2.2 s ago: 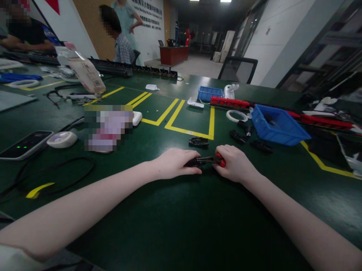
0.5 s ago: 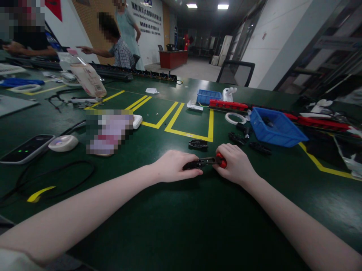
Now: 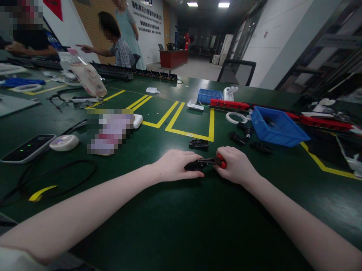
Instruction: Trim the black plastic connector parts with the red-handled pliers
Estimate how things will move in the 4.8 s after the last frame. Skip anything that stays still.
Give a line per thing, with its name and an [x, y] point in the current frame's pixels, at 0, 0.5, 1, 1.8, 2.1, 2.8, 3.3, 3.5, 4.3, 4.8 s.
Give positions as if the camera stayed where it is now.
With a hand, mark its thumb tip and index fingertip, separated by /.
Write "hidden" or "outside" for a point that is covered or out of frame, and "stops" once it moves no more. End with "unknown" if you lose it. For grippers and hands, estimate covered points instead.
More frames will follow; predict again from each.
left hand: [204, 176]/[204, 163] [205, 176]/[203, 165] [203, 174]/[202, 165] [204, 173]/[204, 159] [202, 175]/[206, 161] [205, 173]/[202, 166] [203, 173]/[203, 158] [205, 173]/[203, 163] [204, 177]/[196, 167] [204, 176]/[201, 163]

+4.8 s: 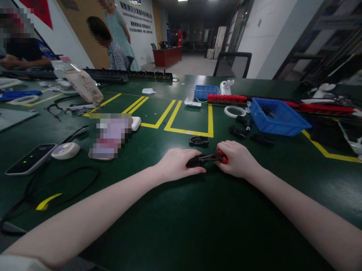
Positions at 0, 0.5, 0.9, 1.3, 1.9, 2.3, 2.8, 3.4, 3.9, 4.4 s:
left hand: [205, 172]/[202, 159] [207, 170]/[202, 158] [206, 172]/[203, 159] [206, 171]/[203, 160] [205, 172]/[203, 158] [208, 170]/[202, 162] [204, 171]/[203, 156] [207, 171]/[197, 170] [203, 171]/[204, 163] [194, 166]/[198, 163]
right hand: [217, 160]/[220, 158] [217, 159]/[220, 157] [217, 160]/[220, 158] [217, 160]/[221, 158] [217, 160]/[220, 158] [217, 160]/[220, 158] [217, 160]/[220, 158] [217, 160]/[220, 158] [216, 157]/[218, 152] [214, 160]/[219, 149]

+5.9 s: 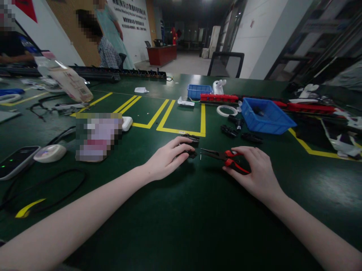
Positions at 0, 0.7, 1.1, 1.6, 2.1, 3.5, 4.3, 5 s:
red-handled pliers: [226, 157] [222, 168] [219, 174] stops
black plastic connector: [189, 152] [186, 166] [188, 169] [188, 168] [189, 169] [190, 171] [191, 170] [191, 168]
left hand: [187, 154]/[196, 152] [199, 179]/[201, 161] [199, 187]/[204, 160] [200, 186]/[203, 160] [201, 186]/[202, 157] [202, 188]/[203, 160] [201, 190]/[204, 158] [201, 188]/[204, 152]
right hand: [225, 168]/[232, 151] [222, 179]/[224, 159] [218, 186]/[222, 167] [221, 182]/[223, 162] [220, 183]/[223, 167] stops

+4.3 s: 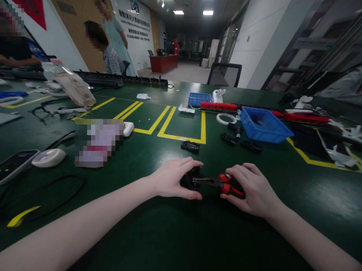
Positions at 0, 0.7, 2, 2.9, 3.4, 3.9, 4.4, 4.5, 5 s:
left hand: [202, 200]/[204, 166] [201, 197]/[205, 160] [201, 198]/[206, 164] [202, 193]/[205, 163] [201, 193]/[205, 164] [202, 194]/[204, 165] [202, 194]/[204, 166] [202, 191]/[204, 166] [202, 191]/[204, 166]

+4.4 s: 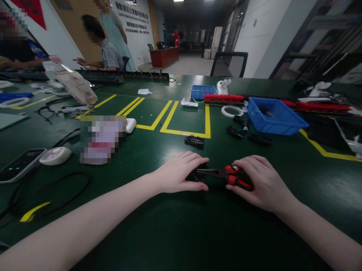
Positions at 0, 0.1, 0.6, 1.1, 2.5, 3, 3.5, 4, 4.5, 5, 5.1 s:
left hand: [208, 190]/[210, 161] [208, 187]/[210, 161] [208, 187]/[209, 161] [208, 189]/[210, 161] [207, 191]/[212, 157] [207, 193]/[212, 161] [206, 193]/[212, 162] [231, 262]/[254, 238] unknown
right hand: [228, 185]/[232, 167] [228, 184]/[232, 167] [228, 184]/[231, 164] [228, 184]/[232, 166] [229, 186]/[232, 169] [236, 185]/[232, 170] stops

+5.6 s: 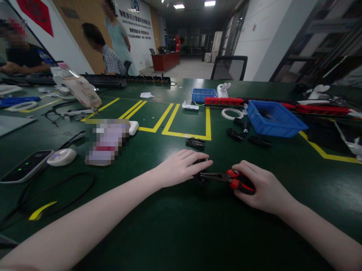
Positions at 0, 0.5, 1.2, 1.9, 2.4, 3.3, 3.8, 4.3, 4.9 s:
red-handled pliers: [230, 178] [231, 178] [237, 173] [235, 181] [236, 181] [232, 181] stops
left hand: [197, 172]/[212, 162] [198, 179]/[212, 168] [199, 178]/[208, 168] [200, 186]/[198, 177] [200, 191]/[199, 179] [205, 197]/[199, 178] [205, 196]/[198, 178] [205, 185]/[199, 171] [206, 192]/[195, 180]
right hand: [236, 186]/[230, 174] [236, 186]/[232, 174] [240, 175]/[239, 160] [229, 192]/[232, 167] [231, 185]/[233, 172] [228, 187]/[232, 177] [234, 183]/[233, 177] [230, 182]/[232, 182] [230, 184]/[231, 181]

